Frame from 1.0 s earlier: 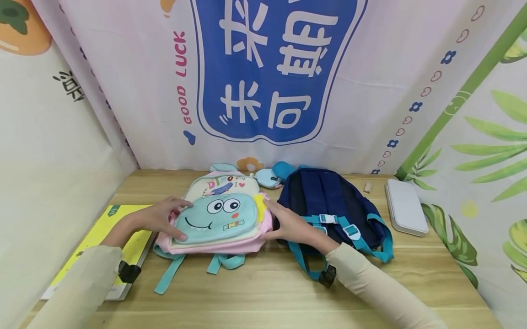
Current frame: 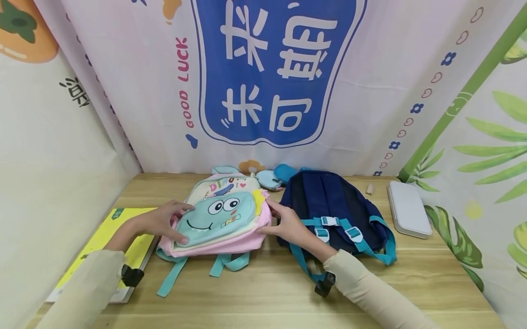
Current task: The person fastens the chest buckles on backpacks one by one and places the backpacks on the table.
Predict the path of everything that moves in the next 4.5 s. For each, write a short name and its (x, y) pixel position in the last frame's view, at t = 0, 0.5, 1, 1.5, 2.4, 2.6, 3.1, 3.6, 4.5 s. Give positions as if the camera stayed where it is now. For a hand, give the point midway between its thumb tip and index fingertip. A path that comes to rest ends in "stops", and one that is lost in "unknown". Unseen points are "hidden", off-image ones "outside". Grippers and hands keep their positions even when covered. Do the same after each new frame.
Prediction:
pink dinosaur backpack: (219, 216) (218, 215) (220, 212) (225, 209) (238, 207) (243, 203) (247, 199) (243, 199) (236, 200)
left hand: (185, 223) (185, 224) (187, 224) (193, 224) (210, 225) (218, 224) (230, 221) (228, 223) (213, 158)
right hand: (252, 213) (250, 209) (248, 201) (248, 190) (244, 175) (243, 171) (233, 164) (224, 164) (214, 165)

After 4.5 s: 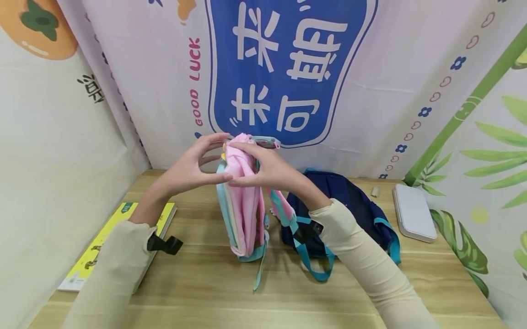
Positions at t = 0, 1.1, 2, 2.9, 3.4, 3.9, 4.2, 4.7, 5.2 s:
pink dinosaur backpack: (244, 196) (237, 197) (226, 196) (215, 197) (209, 200) (212, 203) (213, 205) (219, 207) (223, 207)
left hand: (223, 156) (215, 165) (197, 169) (179, 173) (170, 179) (168, 188) (168, 192) (173, 198) (174, 203)
right hand: (224, 162) (226, 169) (246, 191) (239, 222) (239, 221) (242, 222) (243, 224) (247, 226) (248, 229)

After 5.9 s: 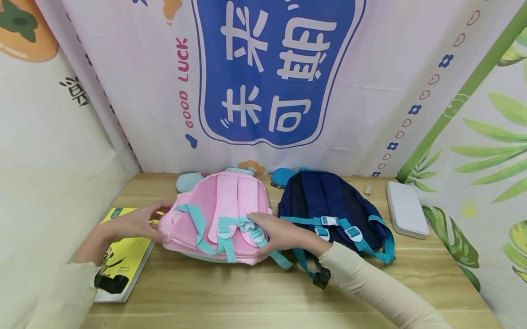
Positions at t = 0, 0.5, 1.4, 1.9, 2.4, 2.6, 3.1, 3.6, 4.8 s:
left hand: (166, 221) (166, 226) (166, 232) (178, 210) (215, 209) (225, 214) (231, 223) (230, 226) (220, 225)

